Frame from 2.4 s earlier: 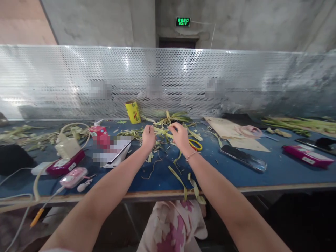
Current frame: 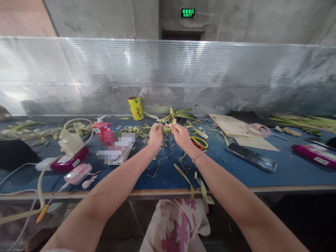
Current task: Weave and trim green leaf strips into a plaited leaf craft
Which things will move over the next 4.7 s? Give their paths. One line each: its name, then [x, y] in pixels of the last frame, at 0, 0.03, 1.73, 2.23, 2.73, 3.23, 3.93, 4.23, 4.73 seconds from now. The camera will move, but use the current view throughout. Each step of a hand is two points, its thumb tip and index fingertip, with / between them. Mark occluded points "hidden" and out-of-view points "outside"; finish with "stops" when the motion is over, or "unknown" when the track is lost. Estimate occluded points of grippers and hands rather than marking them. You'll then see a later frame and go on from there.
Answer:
right hand: [170, 125]/[166, 129] [170, 125]/[165, 128] [171, 126]/[171, 134] [169, 128]/[171, 135] [170, 130]/[172, 134] [167, 130]/[170, 134] [168, 126]/[170, 131] [167, 127]/[169, 131] [169, 125]/[172, 129]

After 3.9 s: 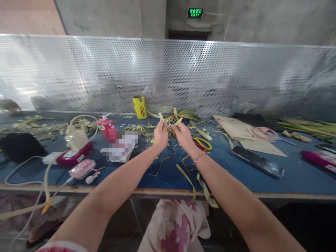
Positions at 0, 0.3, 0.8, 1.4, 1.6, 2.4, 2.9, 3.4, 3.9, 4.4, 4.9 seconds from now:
plaited green leaf strips: [170, 125] [168, 126] [174, 125] [175, 127] [178, 128] [178, 128] [177, 125] [175, 125] [173, 127] [175, 127] [176, 127]
left hand: [168, 123]/[165, 128] [165, 121]/[164, 127] [174, 126]/[170, 131] [170, 124]/[171, 126] [175, 130]/[174, 126] [179, 135]/[184, 130] [178, 126]/[174, 134] [176, 125]/[173, 129] [172, 128]/[170, 132] [173, 132]/[171, 134] [177, 132]/[175, 133]
right hand: [172, 125]/[173, 130] [171, 126]/[172, 131] [173, 124]/[176, 128] [179, 121]/[180, 126] [181, 121]/[182, 125] [178, 124]/[182, 128] [176, 127]/[177, 129] [177, 134]/[174, 126] [175, 129]/[177, 128] [177, 126]/[180, 131] [176, 125]/[179, 133]

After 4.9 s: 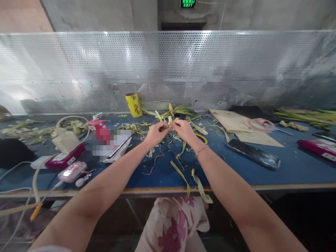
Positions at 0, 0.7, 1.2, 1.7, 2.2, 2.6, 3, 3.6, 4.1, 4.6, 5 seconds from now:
plaited green leaf strips: [169, 124] [167, 126] [164, 127] [166, 126] [165, 124] [166, 125] [165, 125] [165, 125] [167, 125] [173, 129] [174, 131]
left hand: [170, 129]/[168, 131] [167, 129]/[166, 130] [168, 131]/[167, 134] [169, 128]/[169, 131] [165, 124]/[165, 128] [163, 123]/[164, 125] [164, 123]/[162, 124] [161, 121]/[161, 120] [167, 122]/[166, 120] [171, 129]/[171, 126] [170, 126]/[173, 124]
right hand: [168, 122]/[172, 130] [172, 122]/[171, 123] [167, 127]/[165, 129] [167, 127]/[167, 126] [168, 127]/[166, 124] [170, 126]/[166, 120] [168, 124]/[166, 122] [168, 124]/[167, 122] [168, 128]/[169, 126] [171, 130]/[172, 127] [174, 128]/[176, 125]

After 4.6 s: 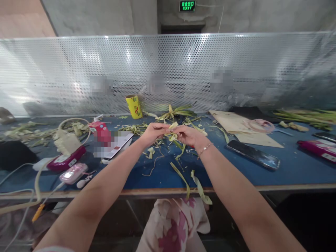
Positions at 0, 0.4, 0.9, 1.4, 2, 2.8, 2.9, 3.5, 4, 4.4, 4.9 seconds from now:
right hand: [171, 132]/[171, 129] [173, 129]/[175, 126] [173, 129]/[174, 126] [174, 127]/[173, 124] [174, 126]/[174, 124] [175, 125]/[174, 123] [175, 125]/[175, 123] [174, 124]/[175, 121] stops

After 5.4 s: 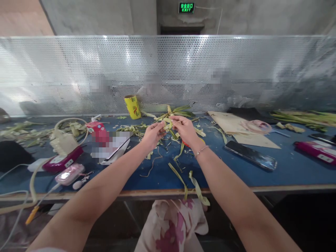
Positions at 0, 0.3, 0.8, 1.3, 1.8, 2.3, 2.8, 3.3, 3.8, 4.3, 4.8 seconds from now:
plaited green leaf strips: [169, 124] [167, 125] [167, 124] [165, 126] [165, 127] [166, 129] [165, 130] [165, 132] [163, 131] [162, 128] [160, 127]
left hand: [165, 122]/[163, 126] [165, 123]/[163, 124] [164, 123]/[162, 126] [162, 123]/[162, 124] [164, 125]/[163, 127] [166, 126]/[164, 128] [165, 127]/[164, 128] [164, 129]/[164, 130] [159, 126]/[158, 128] [157, 124]/[156, 126] [154, 120]/[152, 124]
right hand: [171, 120]/[170, 118] [169, 121]/[169, 122] [171, 123]/[171, 123] [169, 124]/[168, 125] [168, 125]/[167, 124] [169, 126]/[161, 123] [168, 126]/[160, 125] [170, 128]/[162, 130] [164, 126]/[160, 125] [167, 123]/[160, 120] [166, 125]/[159, 118]

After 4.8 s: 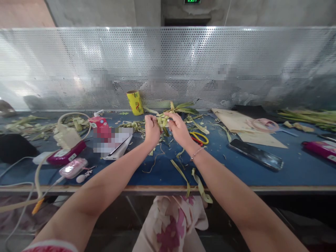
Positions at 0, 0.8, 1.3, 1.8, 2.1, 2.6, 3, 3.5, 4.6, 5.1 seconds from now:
plaited green leaf strips: [163, 122] [165, 125] [172, 125] [168, 124] [171, 123] [174, 122] [171, 124] [168, 124] [170, 121] [164, 123]
left hand: [157, 116]/[155, 119] [161, 119]/[158, 119] [167, 124]/[166, 124] [159, 118]/[159, 121] [164, 119]/[162, 121] [150, 114]/[149, 118] [169, 120]/[165, 127] [166, 122]/[167, 126] [169, 121]/[166, 125] [159, 115]/[157, 121]
right hand: [169, 121]/[162, 113] [169, 118]/[165, 122] [176, 117]/[172, 118] [174, 117]/[170, 116] [179, 115]/[175, 113] [182, 113]/[178, 111] [176, 116]/[171, 115] [170, 122]/[165, 122] [174, 117]/[172, 115] [170, 118]/[168, 116]

